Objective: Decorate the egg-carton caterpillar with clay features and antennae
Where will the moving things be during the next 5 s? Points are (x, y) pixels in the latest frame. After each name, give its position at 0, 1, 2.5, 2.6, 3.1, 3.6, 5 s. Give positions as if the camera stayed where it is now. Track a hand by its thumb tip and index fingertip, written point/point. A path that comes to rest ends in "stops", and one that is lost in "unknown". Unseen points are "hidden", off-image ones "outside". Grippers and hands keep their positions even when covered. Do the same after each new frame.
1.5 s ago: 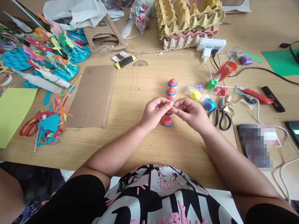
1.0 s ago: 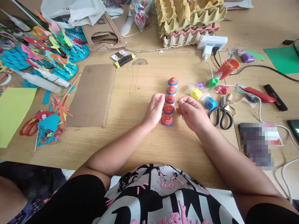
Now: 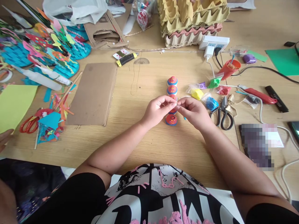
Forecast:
right hand: (173, 108)/(176, 107) (178, 102)/(180, 108) (189, 99)/(178, 105) (179, 105)/(176, 101) (181, 103)/(181, 108) (180, 103)/(180, 112) (176, 106)/(177, 110)

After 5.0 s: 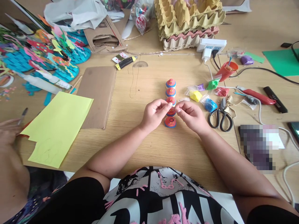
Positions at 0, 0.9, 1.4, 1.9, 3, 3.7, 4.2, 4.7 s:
left hand: (174, 103)/(170, 110) (172, 101)/(169, 110) (176, 105)/(173, 108) (176, 105)/(171, 111) (176, 107)/(174, 109) stops

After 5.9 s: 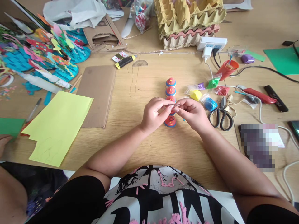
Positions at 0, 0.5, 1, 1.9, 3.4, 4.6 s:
right hand: (173, 110)/(174, 108) (174, 107)/(176, 107) (174, 107)/(177, 108) (177, 103)/(176, 107) (172, 110)/(175, 108) (174, 110)/(174, 106)

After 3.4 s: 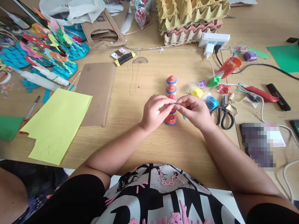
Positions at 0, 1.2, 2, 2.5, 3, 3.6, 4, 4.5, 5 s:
left hand: (173, 104)/(175, 103) (174, 103)/(175, 102) (175, 105)/(175, 97) (176, 105)/(176, 102) stops
right hand: (173, 108)/(176, 106) (175, 108)/(175, 104) (177, 104)/(179, 106) (176, 106)/(178, 107) (176, 108)/(178, 105) (176, 108)/(178, 105) (177, 107)/(180, 106) (178, 106)/(182, 106) (177, 107)/(179, 100)

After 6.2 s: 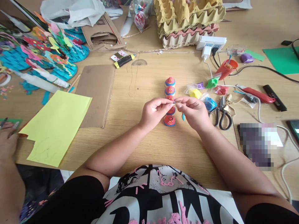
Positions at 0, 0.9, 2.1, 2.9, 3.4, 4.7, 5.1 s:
left hand: (174, 104)/(173, 104) (174, 103)/(172, 103) (172, 100)/(170, 104) (168, 104)/(163, 109) (167, 105)/(162, 110) (169, 102)/(167, 106) (169, 105)/(168, 106)
right hand: (175, 105)/(174, 101) (179, 101)/(179, 103) (175, 102)/(177, 105) (170, 102)/(176, 108) (169, 103)/(176, 108) (171, 103)/(176, 107) (170, 105)/(175, 107)

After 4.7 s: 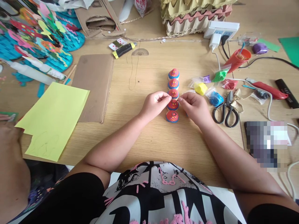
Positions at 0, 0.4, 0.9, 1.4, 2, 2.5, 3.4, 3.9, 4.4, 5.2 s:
right hand: (174, 97)/(179, 102) (174, 99)/(179, 102) (174, 100)/(177, 102) (178, 102)/(173, 100) (180, 103)/(172, 98) (181, 103)/(173, 98) (183, 104)/(173, 102) (182, 104)/(173, 101) stops

